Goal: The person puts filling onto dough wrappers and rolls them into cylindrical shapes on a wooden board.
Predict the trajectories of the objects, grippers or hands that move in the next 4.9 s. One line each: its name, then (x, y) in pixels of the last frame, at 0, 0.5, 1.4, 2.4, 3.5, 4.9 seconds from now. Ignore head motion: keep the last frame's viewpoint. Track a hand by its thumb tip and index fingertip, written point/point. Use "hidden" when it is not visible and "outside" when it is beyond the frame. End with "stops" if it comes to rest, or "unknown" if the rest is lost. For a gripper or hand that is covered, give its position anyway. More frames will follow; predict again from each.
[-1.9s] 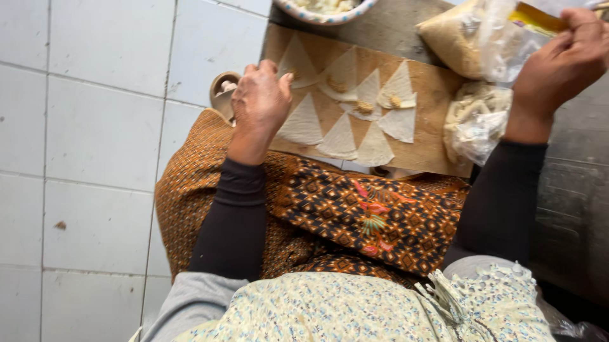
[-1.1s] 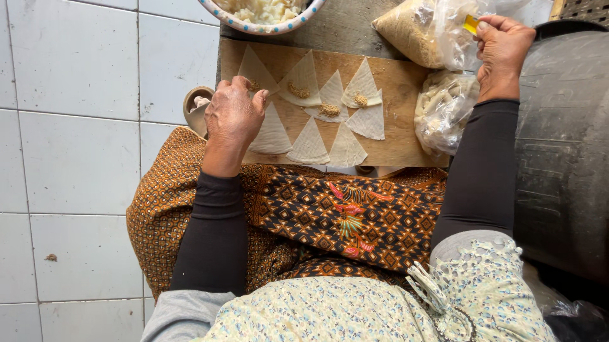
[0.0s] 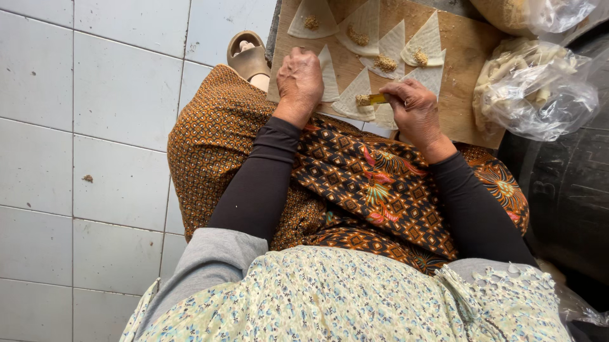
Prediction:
small yellow scoop: (377, 99) (371, 99) (354, 83) outside (525, 58) hidden
left hand: (309, 73)/(306, 63) (313, 67)/(316, 55) (309, 76)/(308, 70) (309, 70)/(298, 64) (333, 66)/(316, 58) (337, 63)/(318, 54)
right hand: (387, 96)/(385, 90) (387, 95)/(381, 90) (371, 77)/(367, 72) outside (535, 68)/(536, 59) outside

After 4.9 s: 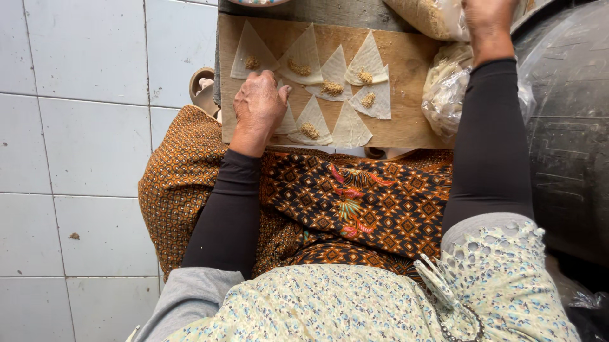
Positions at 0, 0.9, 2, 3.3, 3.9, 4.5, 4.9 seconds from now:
small yellow scoop: hidden (398, 114) hidden outside stops
left hand: (290, 90)/(271, 85) (291, 94)/(275, 90) (292, 94)/(275, 87) (293, 92)/(275, 84) (298, 100)/(282, 88) (266, 91)/(259, 82) (264, 92)/(251, 77)
right hand: outside (417, 109)/(412, 103) (501, 2)/outside outside (335, 54)/(319, 25) (327, 47)/(301, 32) (281, 46)/(264, 16)

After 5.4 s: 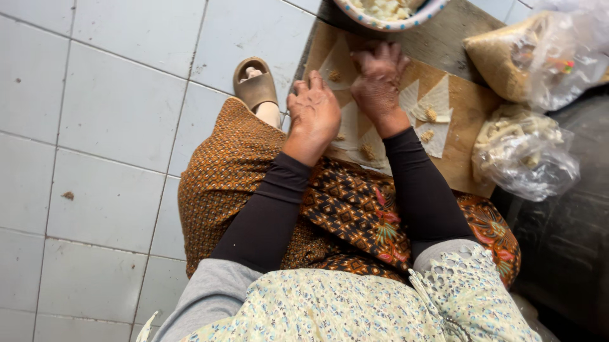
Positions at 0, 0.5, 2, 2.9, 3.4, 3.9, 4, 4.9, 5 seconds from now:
left hand: (325, 103)/(317, 86) (341, 109)/(332, 88) (358, 111)/(342, 93) (359, 113)/(346, 94) (358, 115)/(347, 95) (361, 118)/(353, 102) (356, 116)/(353, 101) (370, 127)/(366, 117) (375, 135)/(370, 125)
right hand: (370, 73)/(357, 57) (448, 95)/(441, 72) (411, 106)/(407, 84) (400, 19)/(383, 19) (392, 27)/(372, 24) (427, 103)/(408, 79) (415, 101)/(403, 78) (437, 147)/(431, 129) (433, 159)/(430, 137)

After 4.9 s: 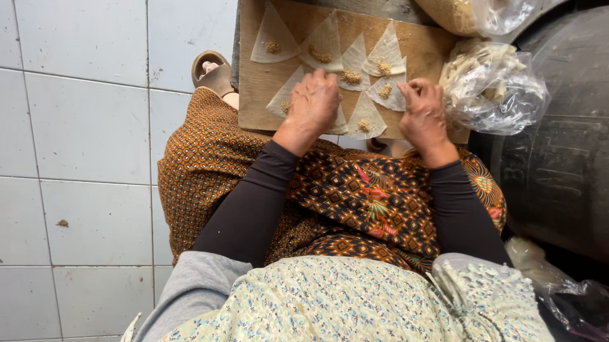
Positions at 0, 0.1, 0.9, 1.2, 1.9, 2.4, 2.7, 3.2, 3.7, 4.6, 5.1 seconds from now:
triangular dough wrapper: (385, 57) (385, 57) (385, 57) (394, 63) (396, 61) (397, 61) (394, 59) (396, 58) (398, 56) (393, 63) (403, 51)
left hand: (335, 96)/(329, 86) (342, 102)/(336, 93) (358, 68)/(358, 61) (367, 69)/(368, 65) (384, 65)/(389, 50) (393, 79)/(387, 69) (385, 74)/(385, 69) (393, 72)/(385, 62) (393, 73)/(385, 65) (386, 71)/(380, 66) (382, 67)/(390, 42)
right hand: (412, 102)/(402, 84) (410, 115)/(402, 93) (402, 80)/(411, 80) (405, 74)/(411, 75) (402, 70)/(407, 69) (404, 85)/(398, 72) (398, 76)/(397, 68) (398, 68)/(399, 64) (395, 68)/(398, 67) (399, 71)/(396, 57) (394, 70)/(412, 42)

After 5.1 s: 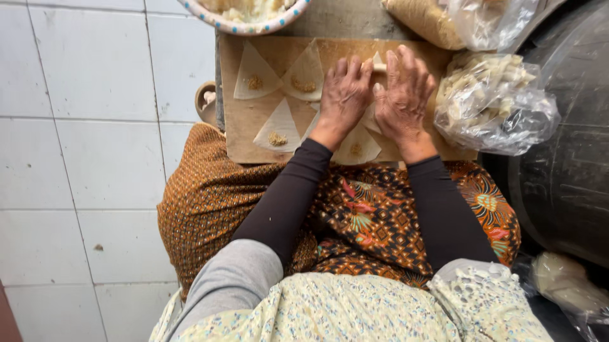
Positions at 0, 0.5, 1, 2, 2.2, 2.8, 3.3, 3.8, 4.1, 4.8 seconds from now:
triangular dough wrapper: (379, 66) (385, 64) (498, 107) hidden hidden hidden hidden hidden hidden hidden
triangular dough wrapper: (371, 120) (371, 120) (371, 120) (393, 117) (396, 118) (392, 120) (393, 115) stops
left hand: (363, 83)/(366, 59) (309, 80)/(320, 54) (321, 126)/(318, 120) (367, 112)/(367, 107) (369, 108)/(372, 107) (365, 108)/(374, 102) (372, 116)/(373, 116) (373, 111)/(372, 109) (369, 115)/(369, 112) (372, 125)/(372, 122)
right hand: (374, 87)/(387, 57) (384, 61)/(394, 61) (513, 105)/(518, 108) (391, 123)/(396, 123) (391, 121)/(397, 120) (397, 120)/(391, 115) (383, 130)/(383, 124) (387, 114)/(392, 114) (388, 122)/(388, 118) (379, 127)/(384, 121)

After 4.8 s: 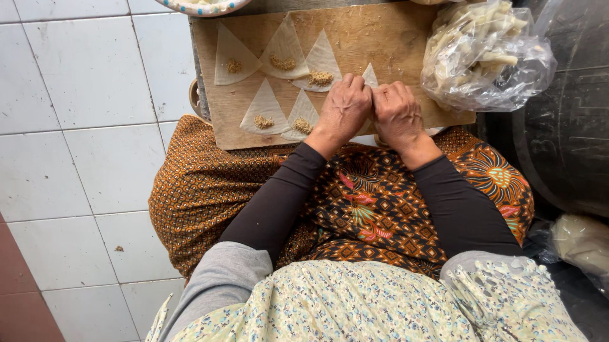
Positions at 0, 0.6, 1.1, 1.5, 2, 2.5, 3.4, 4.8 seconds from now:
triangular dough wrapper: (370, 83) (375, 83) (375, 85) (376, 86) (376, 88) (378, 97) (370, 94) hidden
left hand: (363, 100)/(362, 97) (372, 102)/(371, 90) (400, 111)/(405, 88) (389, 99)/(406, 96) (374, 118)/(367, 96) (373, 109)/(371, 87) (367, 119)/(364, 92) (330, 154)/(324, 156)
right hand: (370, 100)/(374, 94) (384, 89)/(383, 84) (262, 17)/(270, 26) outside/(269, 12) (397, 96)/(374, 75) (390, 94)/(372, 78) (374, 122)/(371, 90) (487, 66)/(504, 28)

